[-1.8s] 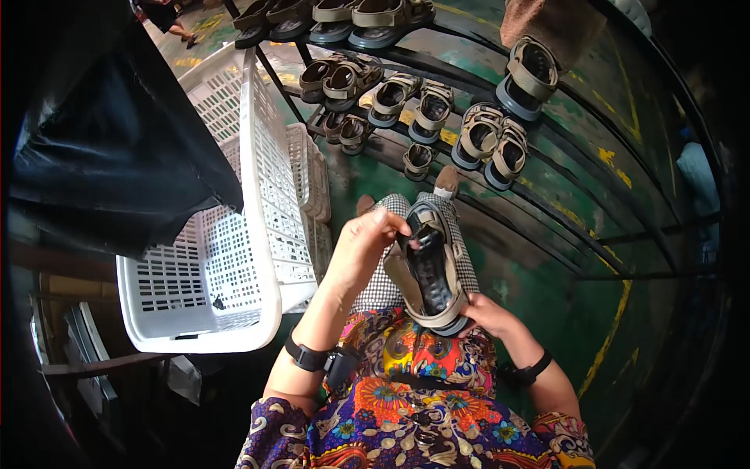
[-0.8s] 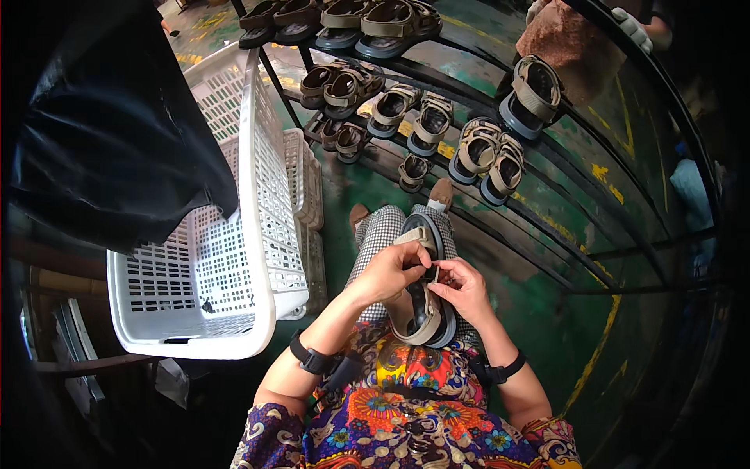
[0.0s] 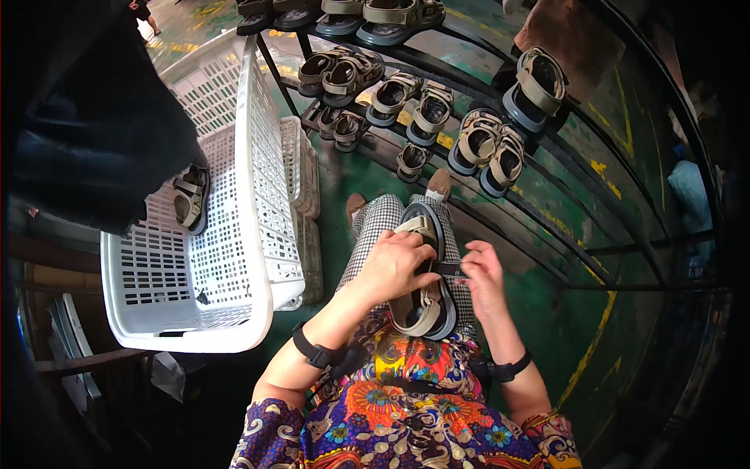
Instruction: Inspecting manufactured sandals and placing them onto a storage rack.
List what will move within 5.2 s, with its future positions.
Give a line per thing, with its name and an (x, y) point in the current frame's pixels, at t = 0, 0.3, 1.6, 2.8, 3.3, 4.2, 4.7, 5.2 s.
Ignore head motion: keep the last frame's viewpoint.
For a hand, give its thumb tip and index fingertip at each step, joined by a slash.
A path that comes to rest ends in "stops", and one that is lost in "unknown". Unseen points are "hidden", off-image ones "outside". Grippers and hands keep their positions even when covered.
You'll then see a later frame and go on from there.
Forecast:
beige strap sandal: (424, 272) (424, 272) (437, 241) (371, 244) (450, 238) (380, 185) (378, 152) (377, 145)
left hand: (433, 281)/(429, 259) (438, 280)/(442, 242) (420, 272)/(415, 246) (397, 251)/(412, 246) (425, 260)/(426, 254) (385, 206)/(379, 216) (383, 162)/(370, 163) (390, 175)/(391, 173)
right hand: (464, 264)/(468, 245) (488, 250)/(490, 235) (452, 309)/(469, 264) (402, 351)/(388, 336) (458, 287)/(466, 265) (467, 218)/(466, 204) (477, 214)/(470, 209) (470, 211)/(464, 209)

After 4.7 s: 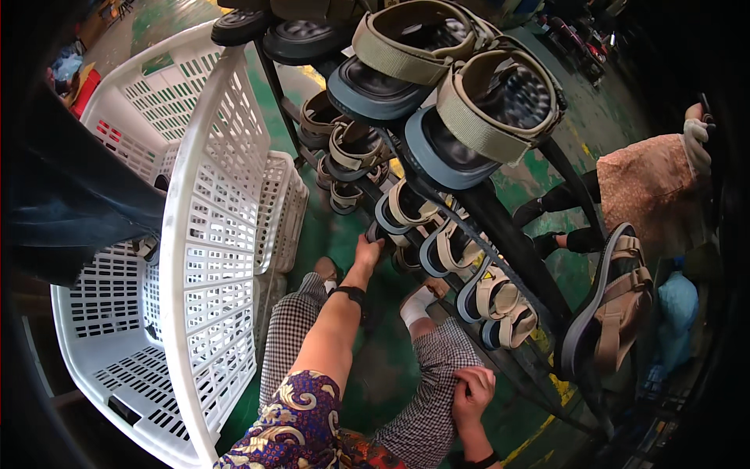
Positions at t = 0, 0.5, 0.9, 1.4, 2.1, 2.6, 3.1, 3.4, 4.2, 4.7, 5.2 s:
beige strap sandal: (148, 247) (148, 247) (148, 247) (152, 245) (171, 275) (137, 391) (418, 445) (399, 444) (368, 412) outside (363, 443)
left hand: (381, 238)/(365, 230) (383, 273)/(385, 266) (338, 328)/(332, 308) (154, 263)/(153, 249) (180, 291)/(177, 290) (137, 430)/(130, 416) outside (410, 454)/(414, 444) (297, 308)/(299, 306) (328, 439)/(340, 428) (343, 449)/(353, 426)
right hand: (462, 380)/(458, 374) (456, 374)/(450, 371) (450, 371)/(446, 368) (453, 370)/(450, 367) (447, 370)/(444, 367) (359, 438)/(350, 412) outside/(419, 438) outside/(424, 441) (383, 464)/(384, 438) outside/(377, 446) (375, 447)/(380, 440)

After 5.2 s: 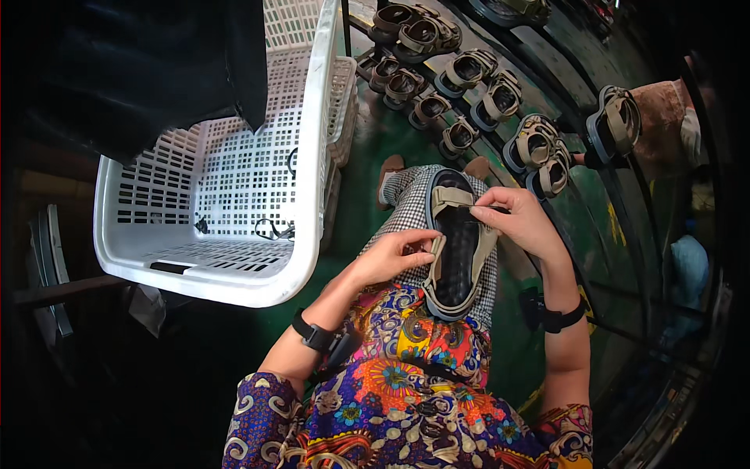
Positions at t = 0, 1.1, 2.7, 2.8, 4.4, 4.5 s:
beige strap sandal: (455, 244) (456, 248) (462, 248) (463, 248) (442, 219) (439, 217)
left hand: (432, 262)/(439, 239) (453, 266)/(456, 246) (406, 199)/(405, 185) (409, 196)/(406, 182) (446, 247)/(458, 227) (445, 254)/(458, 232)
right hand: (477, 212)/(477, 214) (466, 253)/(473, 260) (458, 258)/(466, 226) (458, 257)/(466, 223) (520, 255)/(527, 232) (503, 263)/(508, 242)

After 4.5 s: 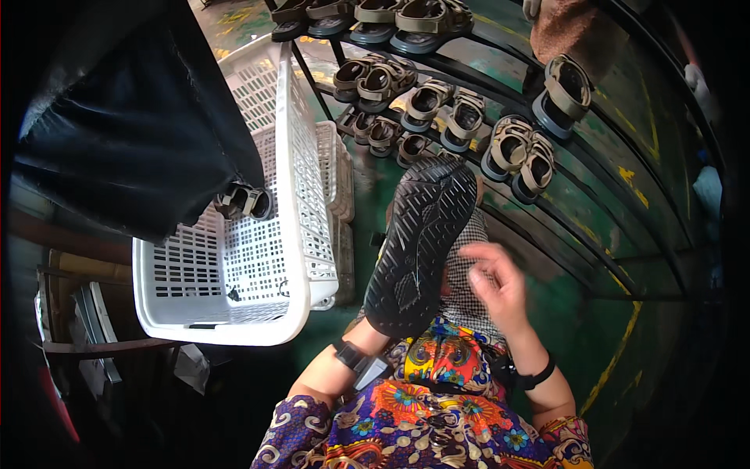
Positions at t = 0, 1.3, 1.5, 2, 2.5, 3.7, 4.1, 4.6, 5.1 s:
beige strap sandal: (420, 246) (451, 206) (472, 188) hidden hidden hidden hidden hidden hidden
beige strap sandal: (244, 202) (244, 202) (244, 202) (244, 202) (244, 202) (262, 222) (206, 185) (345, 121) (460, 187)
left hand: (433, 278)/(441, 255) (424, 249)/(431, 232) (438, 248)/(433, 214) (354, 282)/(368, 260) (254, 272)/(263, 254) (286, 220)/(280, 222) (202, 181)/(216, 182) (259, 123)/(307, 103) (454, 248)/(458, 227)
right hand: (476, 273)/(474, 252) (457, 298)/(482, 241) (497, 284)/(509, 227) (679, 138)/(664, 99) outside outside (298, 181)/(286, 158) (385, 178)/(352, 174) (463, 248)/(476, 218)

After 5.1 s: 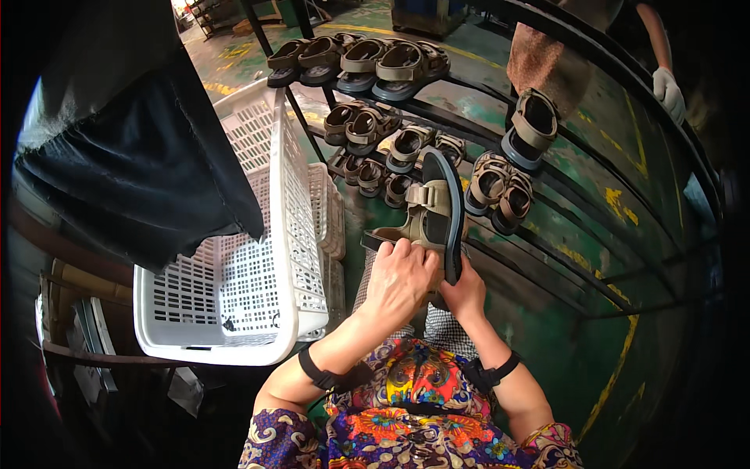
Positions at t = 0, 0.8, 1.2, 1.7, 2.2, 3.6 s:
beige strap sandal: (431, 223) (455, 245) (447, 262) (443, 255) (370, 277) hidden
left hand: (428, 277)/(429, 259) (427, 310)/(433, 299) (410, 270)/(412, 265) (417, 298)/(415, 276) (380, 278)/(408, 273) (511, 361)/(525, 351)
right hand: (441, 279)/(452, 251) (450, 290)/(454, 273) (445, 308)/(446, 285) (440, 308)/(453, 279) (403, 350)/(394, 343) unknown

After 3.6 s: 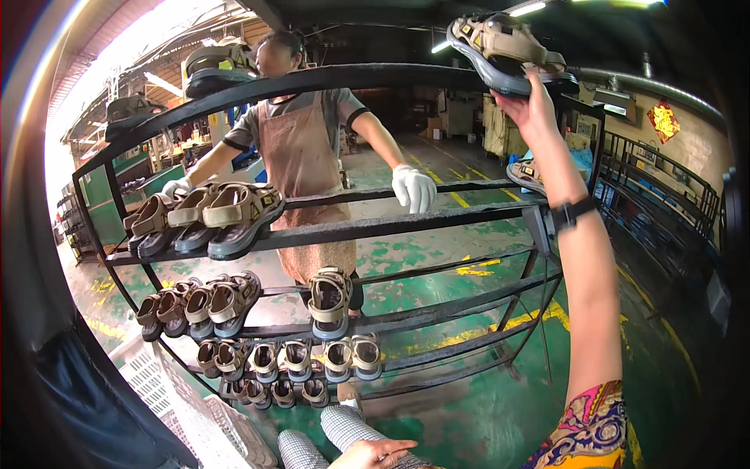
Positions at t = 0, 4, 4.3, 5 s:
left hand: (405, 455)/(415, 443) outside stops

